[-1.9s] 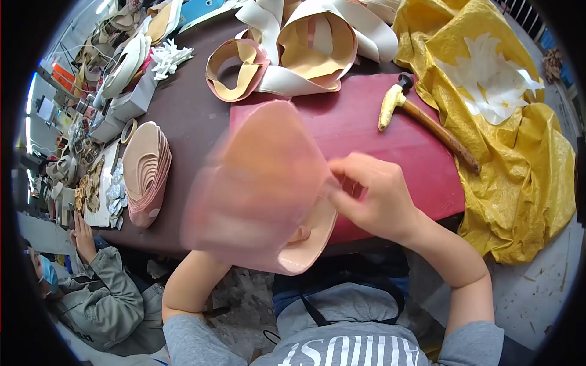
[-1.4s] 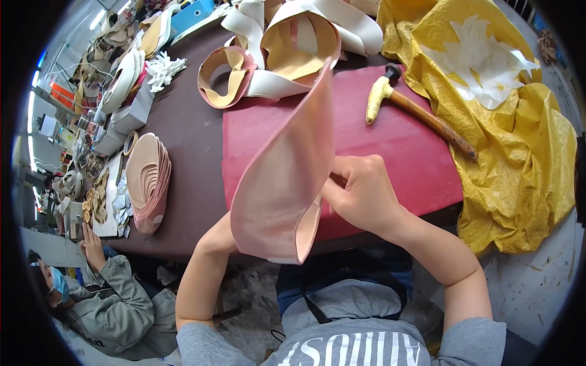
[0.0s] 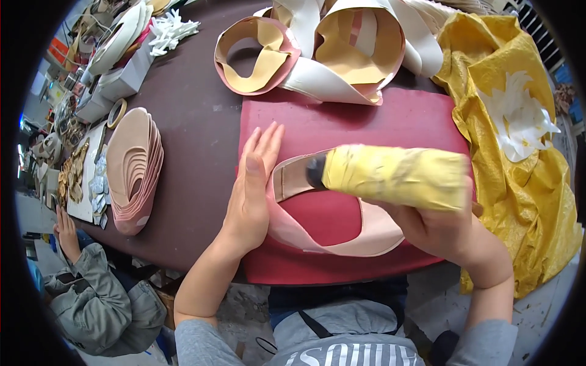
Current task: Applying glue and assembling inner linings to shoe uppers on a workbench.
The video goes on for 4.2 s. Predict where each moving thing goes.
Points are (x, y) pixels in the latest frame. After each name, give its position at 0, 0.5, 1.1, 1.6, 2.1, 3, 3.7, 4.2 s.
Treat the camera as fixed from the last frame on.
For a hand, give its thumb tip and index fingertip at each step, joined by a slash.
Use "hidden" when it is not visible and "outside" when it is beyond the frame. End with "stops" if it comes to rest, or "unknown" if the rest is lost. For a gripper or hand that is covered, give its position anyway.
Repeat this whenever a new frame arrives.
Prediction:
pink shoe upper with beige lining: (331, 209) (335, 201) (345, 203) (346, 219) (334, 213) (315, 139) (236, 200) (241, 237)
hammer with yellow-taped head: (403, 183) (389, 160) (432, 207) (382, 270) (454, 225) (387, 180) (328, 237) (334, 237)
left hand: (255, 149)/(288, 129) (265, 146)/(287, 132) (317, 274)/(329, 267) (322, 287)/(334, 288) (356, 247)/(374, 235) (297, 132)/(292, 125) (229, 234)/(234, 227) (231, 248)/(224, 231)
right hand: (376, 194)/(370, 183) (372, 181)/(369, 169) (423, 214)/(430, 185) (374, 274)/(368, 242) (426, 234)/(424, 218) (356, 194)/(354, 186) (322, 237)/(316, 222) (328, 240)/(327, 232)

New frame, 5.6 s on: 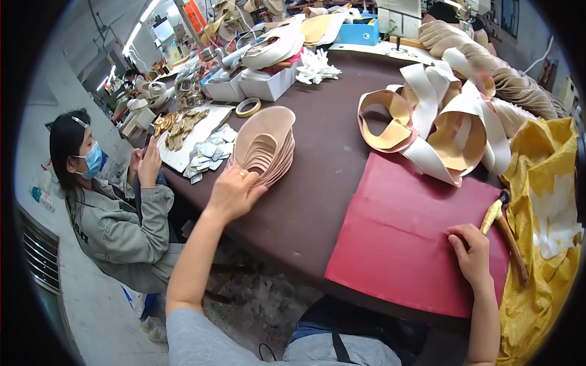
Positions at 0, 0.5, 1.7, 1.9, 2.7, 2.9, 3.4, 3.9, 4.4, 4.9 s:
pink shoe upper with loose tan lining: (386, 121) (386, 121) (333, 134) (377, 142) (427, 256) (422, 268) (455, 243) (413, 266) (415, 249) (453, 256)
left hand: (261, 184)/(254, 178) (306, 167)/(311, 148) (299, 106)/(319, 96) (377, 194)/(381, 172) (389, 238)/(398, 208) (409, 237)/(426, 220) (452, 288)/(464, 270) (419, 239)/(418, 220) (401, 285)/(419, 258) (457, 229)/(471, 223)
right hand: (450, 242)/(449, 234) (427, 192)/(427, 179) (390, 151)/(397, 125) (411, 176)/(413, 152) (445, 259)/(436, 250) (443, 271)/(436, 259) (475, 261)/(480, 226) (450, 252)/(452, 239) (500, 239)/(500, 236) (567, 233)/(566, 227)

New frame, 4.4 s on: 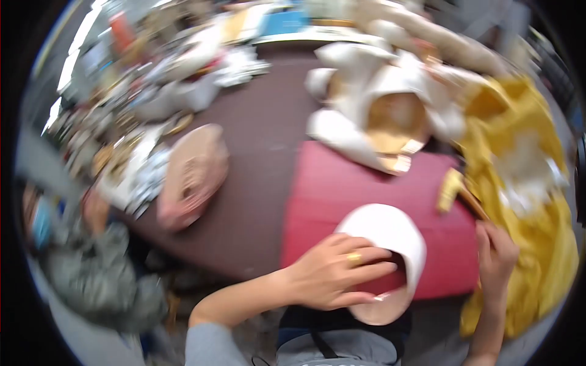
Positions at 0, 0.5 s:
pink shoe upper with loose tan lining: (383, 261) (464, 259)
left hand: (374, 295)/(390, 265) (430, 229)/(446, 220)
right hand: (481, 232)/(480, 228) (554, 210)/(552, 203)

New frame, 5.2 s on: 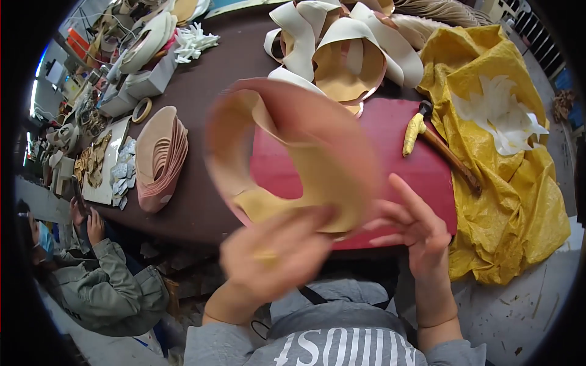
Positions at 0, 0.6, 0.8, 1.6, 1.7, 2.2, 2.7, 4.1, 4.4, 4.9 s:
pink shoe upper with beige lining: hidden hidden hidden hidden hidden hidden hidden (162, 131) (164, 145) (177, 160)
pink shoe upper with loose tan lining: (293, 160) (258, 232) (279, 261) (296, 226) (316, 240) (299, 167) (335, 168) (342, 156) (349, 166) (383, 184)
stack of nested pink shoe uppers: (161, 159) (161, 159) (161, 159) (161, 159) (161, 159) (161, 159) (160, 150) (186, 166) stops
left hand: (315, 226)/(305, 215) (260, 206)/(242, 184) (241, 227)/(252, 212) (331, 257)/(338, 243) (316, 252)/(320, 242) (272, 202)/(296, 189) (162, 186)/(148, 170) (157, 150)/(155, 142) (163, 166)/(163, 158) (186, 179)/(182, 182)
right hand: (389, 214)/(382, 198) (308, 287)/(297, 288) (343, 287)/(332, 285) (365, 237)/(363, 232) (366, 209)/(359, 197) (346, 133)/(328, 145) (364, 164)/(368, 161) (369, 145)/(372, 145) (377, 157)/(380, 156) (414, 181)/(417, 180)

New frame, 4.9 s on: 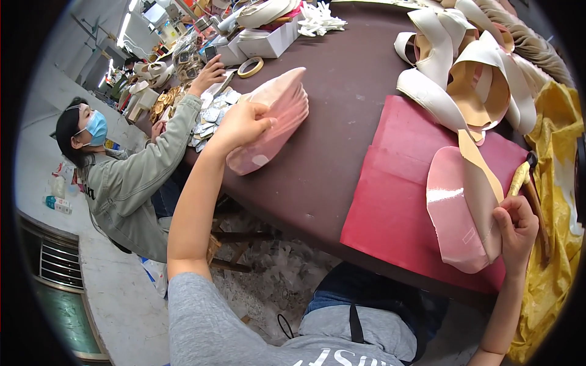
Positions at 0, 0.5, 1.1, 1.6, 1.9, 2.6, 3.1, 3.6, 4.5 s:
pink shoe upper with beige lining: (270, 105) (261, 95) hidden hidden hidden hidden hidden hidden hidden
pink shoe upper with loose tan lining: (464, 203) (456, 190) (470, 122) (422, 129) stops
stack of nested pink shoe uppers: (270, 133) (276, 122) (249, 133) (274, 154) (299, 157) (299, 159) (298, 167) (272, 187) (250, 177)
left hand: (272, 125)/(265, 128) (262, 140)/(260, 119) (217, 144)/(222, 132) (217, 175)/(233, 158) (223, 181)/(251, 158) (266, 222)/(264, 182) (270, 221)/(277, 187) (224, 212)/(222, 218) (235, 215)/(237, 211)
right hand: (495, 210)/(497, 210) (490, 200)/(494, 201) (500, 166)/(506, 161) (353, 216)/(356, 189) (330, 209)/(331, 178) (298, 234)/(301, 201) (303, 234)/(302, 214) (298, 240)/(290, 220) (265, 248)/(254, 210)

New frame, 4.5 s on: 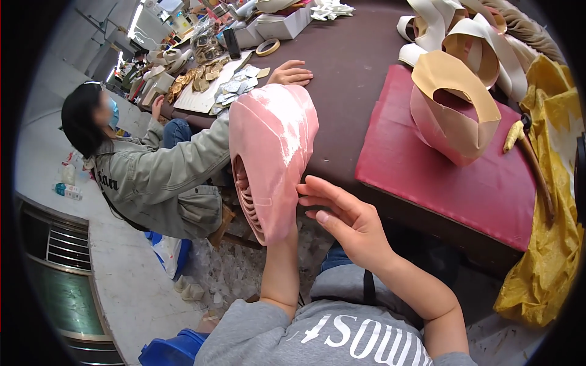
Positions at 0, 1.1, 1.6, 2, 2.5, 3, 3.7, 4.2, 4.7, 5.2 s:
stack of nested pink shoe uppers: (272, 160) (295, 160) (275, 166) (273, 163) (262, 160) (261, 163) (262, 167) (258, 166) (254, 170) (252, 168)
glossy pink shoe upper: hidden (331, 170) (374, 145) (362, 171) (344, 167) (316, 175) (357, 150) (365, 152) (365, 153) (362, 157)
glossy pink shoe upper: hidden hidden (290, 169) (300, 165) (294, 156) (289, 156) (331, 154) (337, 154) stops
left hand: (263, 195)/(268, 189) (248, 176)/(277, 156) (257, 203)/(286, 172) (296, 206)/(290, 169) (311, 216)/(296, 171) (296, 183)/(288, 155) (266, 185)/(273, 148) (294, 209)/(281, 153) (234, 193)/(245, 179) (233, 191)/(225, 191)
right hand: (317, 219)/(306, 179) (381, 187)/(365, 175) (419, 179)/(395, 166) (392, 196)/(380, 179) (374, 188)/(369, 170) (344, 204)/(349, 169) (379, 193)/(377, 163) (383, 193)/(382, 165) (382, 196)/(381, 166) (378, 201)/(377, 173)

